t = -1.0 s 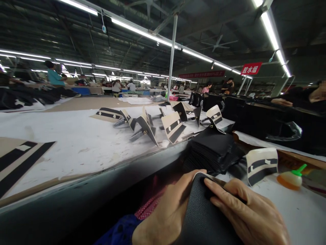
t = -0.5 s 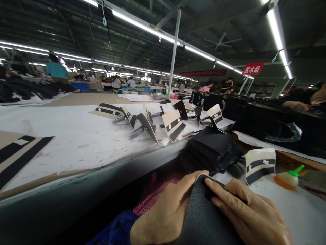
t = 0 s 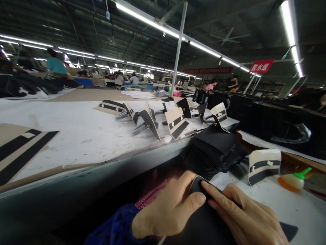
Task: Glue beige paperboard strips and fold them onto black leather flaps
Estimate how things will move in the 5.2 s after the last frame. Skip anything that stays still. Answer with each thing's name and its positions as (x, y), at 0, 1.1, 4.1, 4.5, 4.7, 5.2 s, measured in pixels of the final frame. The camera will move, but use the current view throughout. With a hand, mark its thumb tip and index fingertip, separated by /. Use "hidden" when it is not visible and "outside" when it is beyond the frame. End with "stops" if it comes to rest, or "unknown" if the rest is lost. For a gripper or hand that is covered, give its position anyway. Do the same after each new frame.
black leather flap: (204, 223) (208, 220) (227, 206) (220, 208) (221, 206) (224, 203)
beige-backed bag panel with handle: (194, 181) (211, 185) (243, 181) (228, 180) (230, 180) (229, 184)
left hand: (202, 190)/(203, 194) (191, 180)/(198, 186) (201, 180)/(206, 180) (201, 184)/(208, 188) (199, 183)/(207, 184) (218, 184)/(219, 194)
right hand: (216, 200)/(203, 181) (226, 192)/(226, 184) (266, 204)/(266, 204) (264, 196)/(259, 194) (268, 200)/(267, 198) (269, 204)/(267, 206)

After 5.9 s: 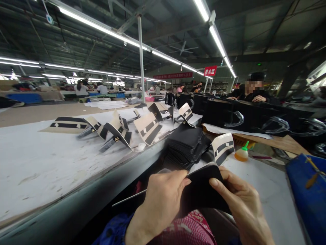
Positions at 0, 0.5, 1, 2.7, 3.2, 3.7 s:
black leather flap: (194, 193) (197, 203) (203, 202) (170, 180) (261, 165) hidden
beige-backed bag panel with handle: (196, 170) (198, 177) (208, 173) (170, 181) (261, 165) hidden
left hand: (186, 177)/(189, 184) (185, 183)/(186, 195) (199, 166)/(202, 179) unknown
right hand: (210, 178)/(212, 185) (217, 177)/(221, 190) (224, 190)/(216, 192) (195, 191)/(201, 182) (317, 182)/(306, 188) (235, 147)/(236, 145)

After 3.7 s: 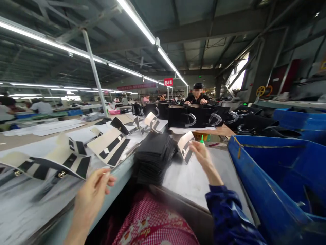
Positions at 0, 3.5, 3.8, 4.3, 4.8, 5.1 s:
black leather flap: hidden (171, 224) (148, 231) (140, 238) (139, 237) (140, 243)
beige-backed bag panel with handle: hidden (148, 193) (141, 190) (134, 192) (132, 194) (135, 196)
right hand: (191, 144)/(192, 142) (182, 194)/(178, 197) (160, 200)/(150, 199) (147, 200)/(132, 196) (147, 201)/(128, 198) (151, 206)/(137, 198)

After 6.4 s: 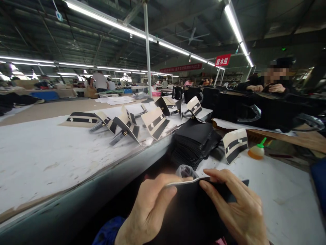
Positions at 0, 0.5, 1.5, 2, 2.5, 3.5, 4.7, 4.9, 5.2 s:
black leather flap: (191, 214) (188, 208) (175, 195) (203, 185) (208, 184) (212, 189) (218, 195) (200, 200) (188, 202)
beige-backed bag panel with handle: (186, 180) (188, 185) (192, 163) (203, 162) (214, 162) (222, 166) (163, 185) (217, 192) (199, 201)
left hand: (172, 185)/(183, 180) (167, 200)/(179, 188) (134, 172)/(143, 170) (156, 170)/(162, 172) (185, 169)/(191, 167) (204, 171)/(213, 167) (213, 167)/(217, 175) (199, 151)/(197, 165) (211, 159)/(205, 180)
right hand: (206, 177)/(205, 173) (207, 176)/(201, 173) (226, 175)/(218, 176) (246, 177)/(245, 171) (244, 176)/(239, 171) (242, 174)/(239, 179) (229, 177)/(225, 185) unknown

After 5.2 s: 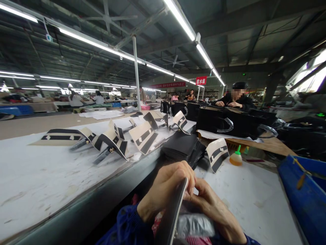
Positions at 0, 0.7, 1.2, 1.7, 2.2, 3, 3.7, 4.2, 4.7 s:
black leather flap: (171, 214) (175, 211) (175, 208) (181, 203) (179, 208) (187, 206) (222, 178) hidden hidden
beige-backed bag panel with handle: (181, 211) (177, 210) (175, 210) (181, 203) (179, 210) (187, 206) (222, 178) hidden hidden
left hand: (185, 169)/(184, 190) (168, 174)/(172, 183) (146, 174)/(146, 179) (157, 171)/(148, 186) (170, 177)/(167, 195) unknown
right hand: (183, 189)/(181, 193) (181, 185)/(182, 190) (194, 196)/(198, 198) (203, 187)/(203, 192) (176, 175)/(177, 178) (191, 191)/(183, 190) (276, 190)/(269, 196) (232, 162)/(225, 158) (186, 148)/(188, 148)

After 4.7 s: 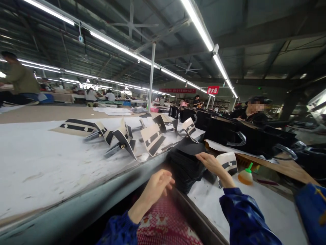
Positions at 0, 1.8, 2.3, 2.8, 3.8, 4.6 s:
black leather flap: (187, 150) (232, 222) (203, 238) (184, 230) (185, 231) (183, 239)
beige-backed bag panel with handle: (122, 141) hidden (190, 199) (186, 187) (182, 189) (177, 194)
right hand: (194, 156)/(195, 156) (261, 225)/(239, 215) (217, 220)/(213, 218) (198, 203)/(187, 194) (195, 205)/(182, 193) (194, 212)/(182, 195)

